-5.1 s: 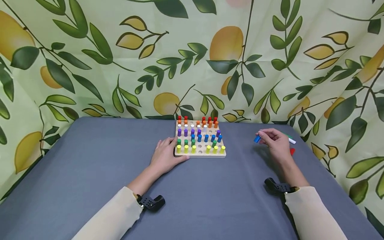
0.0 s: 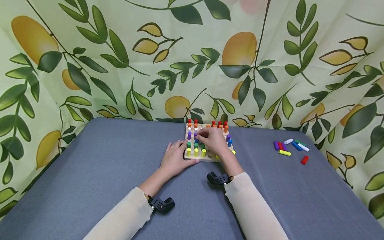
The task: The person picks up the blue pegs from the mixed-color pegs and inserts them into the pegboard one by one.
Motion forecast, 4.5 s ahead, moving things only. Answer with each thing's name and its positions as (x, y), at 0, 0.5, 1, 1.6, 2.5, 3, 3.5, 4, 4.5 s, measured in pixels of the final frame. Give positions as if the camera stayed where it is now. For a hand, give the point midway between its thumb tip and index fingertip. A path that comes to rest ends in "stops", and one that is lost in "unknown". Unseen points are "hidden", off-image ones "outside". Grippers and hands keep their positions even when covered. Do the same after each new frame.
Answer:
right hand: (197, 137) (196, 137) (196, 138) (197, 138) (196, 138) (213, 130) (262, 132) (290, 138) (299, 144)

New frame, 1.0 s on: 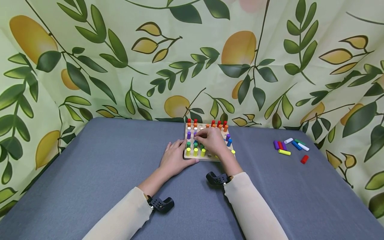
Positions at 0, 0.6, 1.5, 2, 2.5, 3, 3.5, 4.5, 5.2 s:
right hand: (196, 138) (196, 138) (196, 138) (213, 130) (262, 132) (290, 137) (299, 144) (298, 145) (304, 142)

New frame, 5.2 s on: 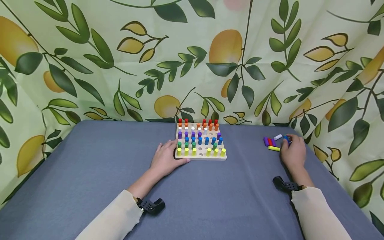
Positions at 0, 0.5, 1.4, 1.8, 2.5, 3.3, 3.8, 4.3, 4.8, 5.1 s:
blue peg: (286, 138) (285, 133) (255, 115) (229, 111) (194, 114) (185, 132) (181, 136) (181, 137) stops
right hand: (292, 138) (290, 131) (257, 109) (231, 106) (196, 110) (184, 130) (181, 135) (180, 136) stops

